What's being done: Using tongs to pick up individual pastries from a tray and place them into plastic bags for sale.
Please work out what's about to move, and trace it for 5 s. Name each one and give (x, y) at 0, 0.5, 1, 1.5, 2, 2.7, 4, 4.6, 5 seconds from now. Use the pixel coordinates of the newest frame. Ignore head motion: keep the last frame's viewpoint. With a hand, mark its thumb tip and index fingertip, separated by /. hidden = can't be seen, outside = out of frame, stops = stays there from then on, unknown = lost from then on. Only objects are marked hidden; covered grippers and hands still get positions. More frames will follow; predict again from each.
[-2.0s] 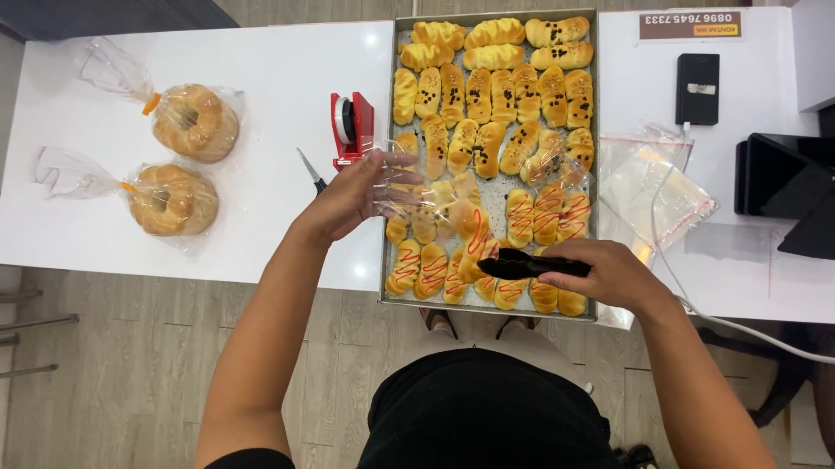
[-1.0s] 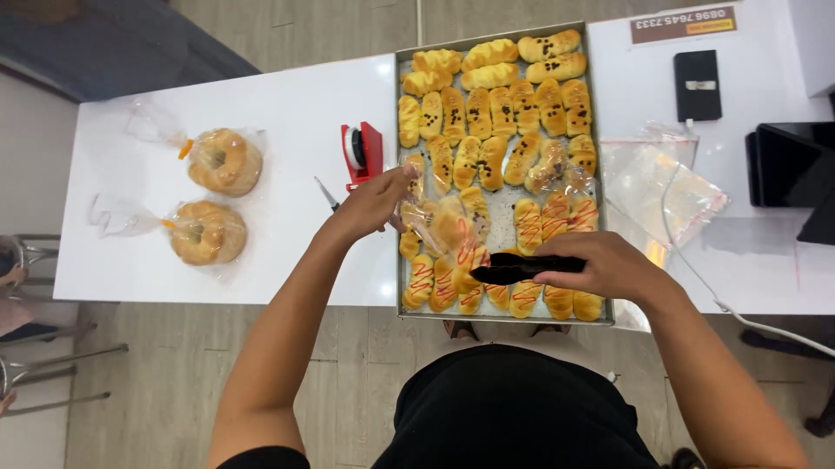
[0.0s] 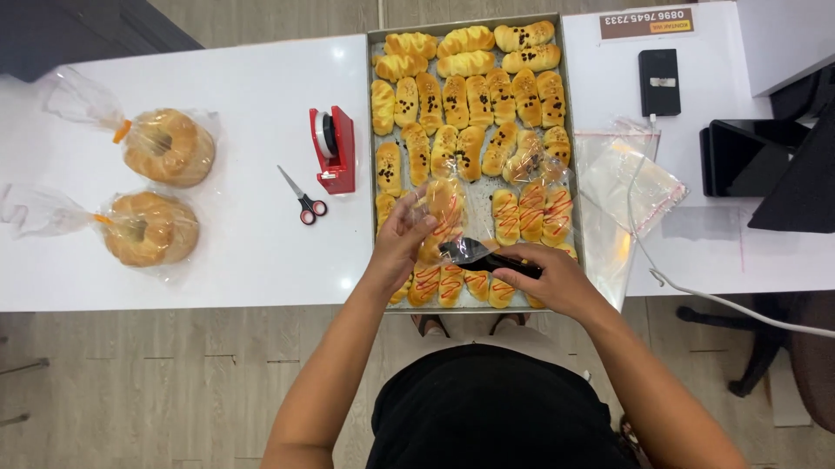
black tongs: (489, 259) (487, 264) (483, 259) (475, 254) (467, 248) (464, 236) (453, 258) (519, 222) (540, 212)
pastry with red drizzle: (442, 219) (448, 213) (445, 205) (446, 188) (441, 192) (431, 170) (446, 212) (469, 228) (465, 249)
clear plastic bag: (450, 212) (443, 213) (437, 204) (442, 187) (434, 194) (431, 167) (434, 213) (450, 242) (449, 257)
left hand: (435, 217)/(422, 183) (438, 239)/(398, 200) (427, 230)/(424, 205) (422, 213)/(422, 197) (422, 206)/(401, 191) (417, 188)/(396, 167) (401, 212)/(417, 211) (429, 237)/(437, 201) (433, 247)/(437, 220)

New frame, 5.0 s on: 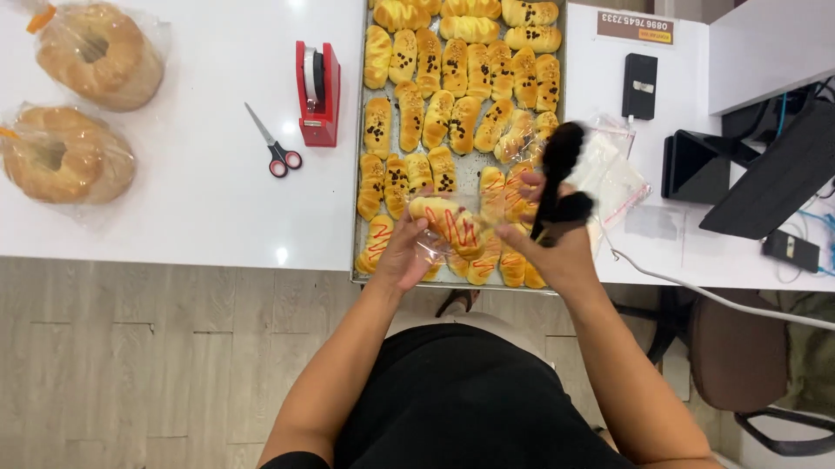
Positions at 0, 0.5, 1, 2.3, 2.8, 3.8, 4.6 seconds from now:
black tongs: (558, 189) (532, 152) (494, 167) (606, 201) (547, 197) (521, 197) (478, 215)
pastry with red drizzle: (447, 224) (493, 195) (474, 198) (474, 186) stops
clear plastic bag: (447, 228) (487, 193) (480, 197) (525, 194) (498, 189) (491, 164) (491, 164)
clear plastic bag: hidden hidden hidden (537, 228) (485, 210) (452, 156) (446, 209)
left hand: (429, 216)/(432, 190) (405, 248)/(414, 226) (377, 263)/(390, 252) (527, 220)/(520, 209) (451, 184)/(436, 158) (434, 163)/(435, 181) (450, 223)/(441, 221)
right hand: (495, 229)/(532, 202) (503, 192)/(519, 172) (481, 202)/(493, 183) (570, 228)/(577, 209) (515, 215)/(522, 208) (473, 199)/(489, 196) (448, 236)/(470, 212)

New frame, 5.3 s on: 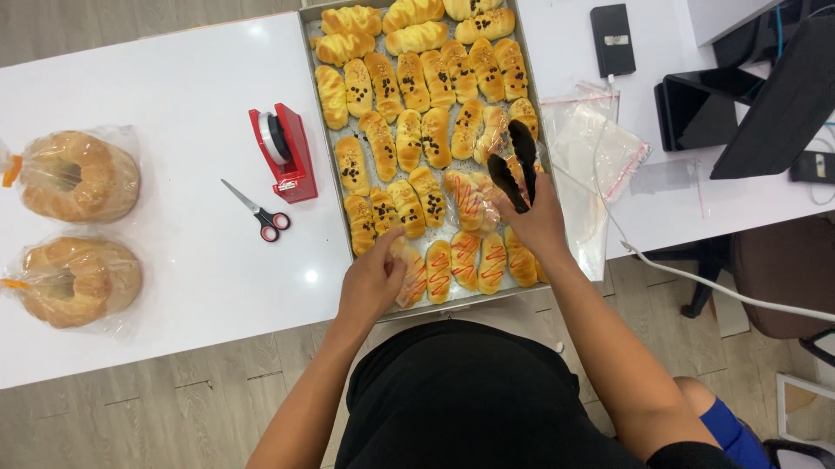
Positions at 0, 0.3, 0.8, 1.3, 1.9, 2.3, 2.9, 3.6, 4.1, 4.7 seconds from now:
black tongs: (518, 172) (512, 141) (434, 226) (438, 271) (490, 241) (544, 238) (553, 243) (501, 236) (469, 258) (427, 273)
pastry with red drizzle: (466, 199) (487, 191) (512, 132) stops
clear plastic bag: (471, 199) (487, 194) (515, 132) stops
clear plastic bag: (407, 261) (371, 236) (363, 227) (393, 200) (435, 188) (490, 180) (492, 212) (429, 201) (451, 247) (413, 267)
left hand: (399, 263)/(401, 234) (387, 263)/(400, 251) (360, 223)/(353, 218) (402, 196)/(381, 183) (454, 221)/(445, 190) (481, 205)/(485, 175) (514, 240)/(515, 216) (428, 204)/(415, 188) (425, 222)/(417, 192) (396, 234)/(388, 212)
right hand: (493, 201)/(521, 190) (499, 181)/(507, 164) (445, 268)/(448, 238) (433, 302)/(454, 279) (519, 229)/(472, 254) (567, 218)/(525, 257) (571, 218)/(535, 263) (507, 269)/(507, 252) (471, 287)/(460, 263) (426, 308)/(429, 278)

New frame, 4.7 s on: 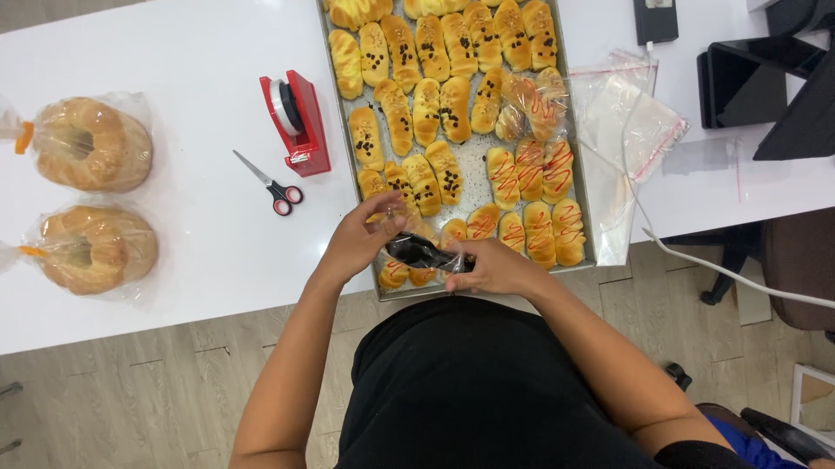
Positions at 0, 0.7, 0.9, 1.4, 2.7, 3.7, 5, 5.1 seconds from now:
black tongs: (438, 257) (438, 250) (464, 257) (450, 254) (505, 194) (510, 219) (540, 217) (529, 209)
clear plastic bag: (424, 250) (413, 246) (429, 238) (421, 222) (345, 230) (388, 202) (474, 198) (456, 152)
chocolate chip pastry: (444, 172) (444, 172) (444, 172) (444, 172) (444, 172) (439, 199) (483, 176) (473, 152)
left hand: (408, 216)/(400, 192) (378, 213)/(382, 219) (404, 223)/(403, 218) (384, 198)/(394, 208) (291, 212)/(311, 202) (316, 196)/(332, 185) (477, 234)/(391, 184) (460, 234)/(391, 203)
right hand: (436, 292)/(440, 261) (436, 264)/(439, 237) (460, 255)/(447, 242) (465, 275)/(467, 230) (497, 192)/(511, 184) (521, 240)/(512, 211) (560, 235)/(540, 210) (540, 225)/(523, 197)

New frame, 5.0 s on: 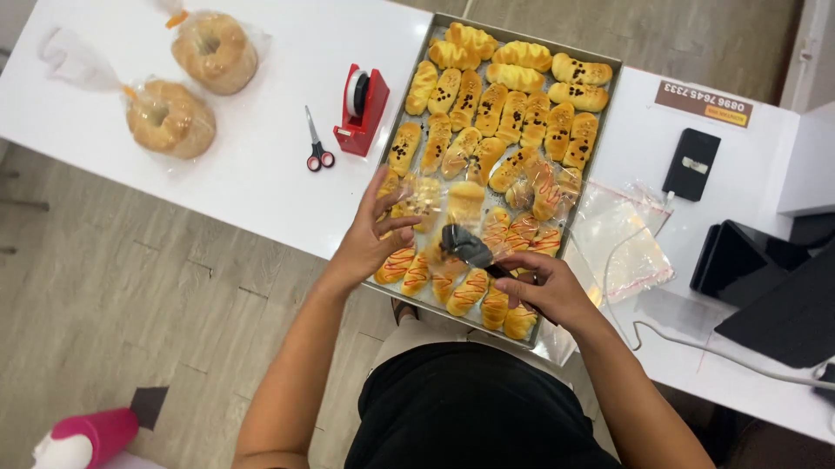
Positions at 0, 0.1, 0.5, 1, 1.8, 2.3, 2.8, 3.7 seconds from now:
black tongs: (491, 264) (483, 252) (437, 228) (435, 226) (573, 279) (661, 258) (591, 226) (587, 215)
clear plastic bag: (441, 215) (451, 178) (430, 158) (436, 172) (481, 215) (473, 223) stops
chocolate chip pastry: (463, 208) (463, 184) (420, 163) (425, 162) (472, 209) (463, 217) stops
left hand: (417, 229)/(383, 168) (413, 233)/(381, 189) (382, 200)/(388, 190) (408, 248)/(419, 232) (470, 205)/(469, 208) (472, 209)/(441, 205) (459, 236)/(459, 213) (358, 199)/(377, 190)
right hand: (498, 286)/(495, 261) (484, 267)/(485, 241) (431, 233)/(435, 219) (430, 233)/(436, 223) (565, 278)/(558, 276) (624, 268)/(632, 272) (602, 238)/(606, 239) (587, 240)/(597, 240)

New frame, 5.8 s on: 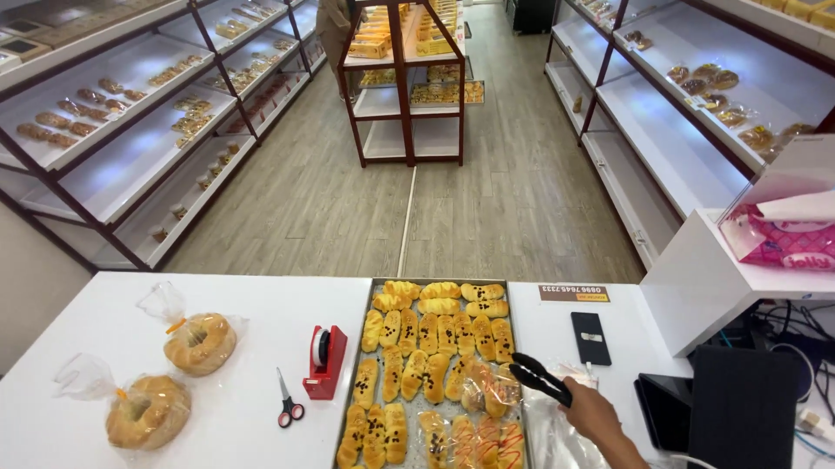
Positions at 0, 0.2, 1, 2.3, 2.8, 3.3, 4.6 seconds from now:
black tongs: (548, 382) (548, 379) (549, 399) (538, 445) (632, 372) (647, 362) outside
stack of clear plastic bags: (561, 423) (561, 423) (561, 423) (565, 431) (575, 424) (583, 434) (575, 437)
right hand: (562, 407)/(566, 399) (561, 410)/(567, 403) (563, 421)/(567, 415) (567, 445)/(556, 438) (595, 411)/(609, 393) (613, 399)/(622, 380) outside

